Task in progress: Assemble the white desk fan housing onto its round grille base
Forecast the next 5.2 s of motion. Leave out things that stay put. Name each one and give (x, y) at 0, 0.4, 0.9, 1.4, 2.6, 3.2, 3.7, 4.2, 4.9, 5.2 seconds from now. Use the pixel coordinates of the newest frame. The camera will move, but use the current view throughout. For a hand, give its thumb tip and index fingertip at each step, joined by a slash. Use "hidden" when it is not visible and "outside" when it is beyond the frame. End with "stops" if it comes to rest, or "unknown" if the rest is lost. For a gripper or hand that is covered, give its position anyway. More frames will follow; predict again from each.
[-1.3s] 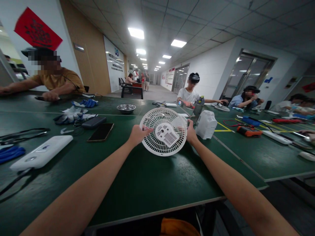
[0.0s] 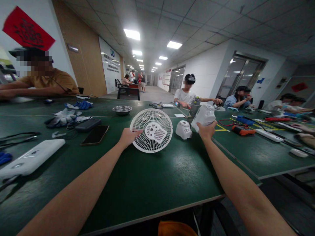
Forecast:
round white fan grille with motor: (151, 130) (151, 131) (151, 131) (151, 130) (151, 131) (151, 130) (152, 128) (152, 137) (151, 142) (152, 143)
white vented motor housing: (184, 130) (184, 130) (193, 128) (196, 130) (198, 132) stops
white vented motor housing: (206, 113) (192, 110) (200, 111) (202, 113) (174, 128) (171, 127) stops
white vented motor housing: (198, 125) (186, 121) (195, 121) (197, 122) (201, 120) stops
left hand: (143, 131)/(140, 130) (143, 131)/(140, 131) (142, 131)/(140, 131) (142, 132)/(140, 131) (143, 131)/(140, 130) (142, 131)/(140, 131) (141, 127)/(139, 130) (138, 124)/(139, 134) (142, 130)/(137, 139) (141, 130)/(137, 139)
right hand: (198, 123)/(213, 120) (186, 121)/(199, 115) (194, 121)/(207, 116) (200, 120)/(211, 115) (172, 132)/(177, 127) (167, 128)/(164, 135) (165, 128)/(160, 131) (164, 136)/(167, 129) (167, 132)/(168, 127) (177, 125)/(180, 134)

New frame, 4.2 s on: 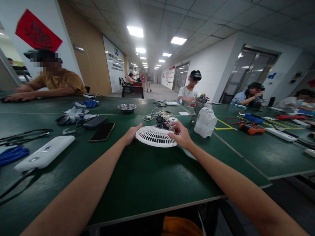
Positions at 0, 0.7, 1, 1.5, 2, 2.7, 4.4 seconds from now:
round white fan grille with motor: (157, 134) (155, 140) (156, 140) (156, 140) (156, 140) (156, 140) (155, 145)
white vented motor housing: (173, 123) (173, 123) (173, 123) (173, 123) (173, 123) (174, 124) (161, 124)
left hand: (142, 122)/(143, 132) (147, 128)/(141, 137) (146, 127)/(141, 137) (146, 127)/(141, 137) (146, 127)/(141, 137) (146, 127)/(141, 137) (145, 120)/(149, 121)
right hand: (168, 133)/(172, 126) (172, 130)/(172, 125) (182, 123)/(185, 132) (179, 125)/(181, 127) (177, 130)/(181, 121) (176, 131)/(180, 127) (168, 131)/(172, 120)

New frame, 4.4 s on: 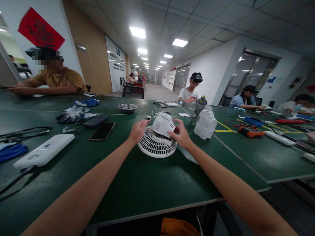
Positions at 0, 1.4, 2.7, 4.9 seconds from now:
round white fan grille with motor: (157, 143) (157, 143) (157, 143) (168, 133)
left hand: (146, 120)/(150, 122) (159, 140)/(156, 132) (162, 142)/(161, 120) (154, 128)/(151, 130)
right hand: (168, 132)/(173, 121) (165, 140)/(169, 119) (170, 142)/(168, 121) unknown

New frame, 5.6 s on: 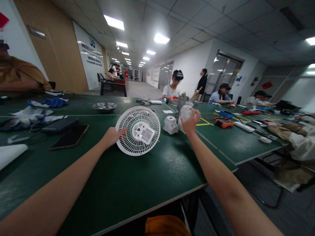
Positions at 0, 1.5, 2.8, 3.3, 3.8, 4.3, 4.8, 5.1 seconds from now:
white vented motor housing: (183, 127) (184, 118) stops
white vented motor housing: (170, 125) (182, 126) stops
white vented motor housing: (187, 114) (187, 108) stops
left hand: (128, 129)/(127, 133) (129, 130)/(126, 133) (128, 126)/(122, 117) outside/(229, 227) unknown
right hand: (183, 117)/(189, 109) (184, 119)/(192, 115) (185, 117)/(194, 112) (185, 117)/(194, 113) (185, 117)/(193, 113) (186, 123)/(199, 115) (185, 116)/(195, 111) (185, 116)/(194, 110)

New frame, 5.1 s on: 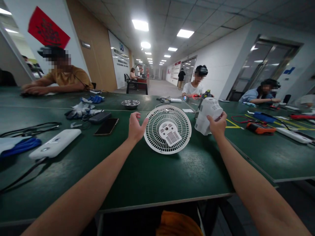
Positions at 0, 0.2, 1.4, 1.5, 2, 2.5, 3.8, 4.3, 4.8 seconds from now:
round white fan grille with motor: (167, 130) (166, 132) (158, 128) (157, 127) (158, 127) (158, 125) (152, 141) stops
white vented motor housing: (212, 108) (213, 109) (180, 122) (179, 122) (177, 124) (178, 125) (176, 122) (173, 121) (172, 121)
left hand: (147, 119)/(141, 115) (148, 123)/(147, 121) (146, 126)/(146, 124) (146, 126)/(146, 125) (147, 126)/(147, 125) (143, 121)/(146, 124) (144, 125)/(144, 126) stops
right hand: (209, 117)/(220, 111) (209, 117)/(221, 112) (175, 126)/(183, 123) (175, 128)/(183, 125) (179, 120)/(177, 128) (170, 124)/(167, 128) (178, 128)/(185, 120) (182, 122)/(177, 124) (181, 122)/(177, 121)

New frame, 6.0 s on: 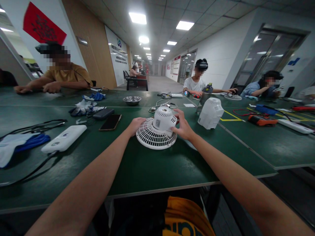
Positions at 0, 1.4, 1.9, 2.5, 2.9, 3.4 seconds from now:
left hand: (147, 119)/(147, 120) (159, 128)/(158, 119) (161, 132)/(157, 107) (162, 133)/(161, 111) (159, 127)/(156, 109) (146, 119)/(144, 125)
right hand: (170, 129)/(174, 110) (166, 129)/(169, 110) (168, 128)/(170, 109) (169, 132)/(168, 111) (173, 127)/(171, 110) (179, 123)/(183, 125)

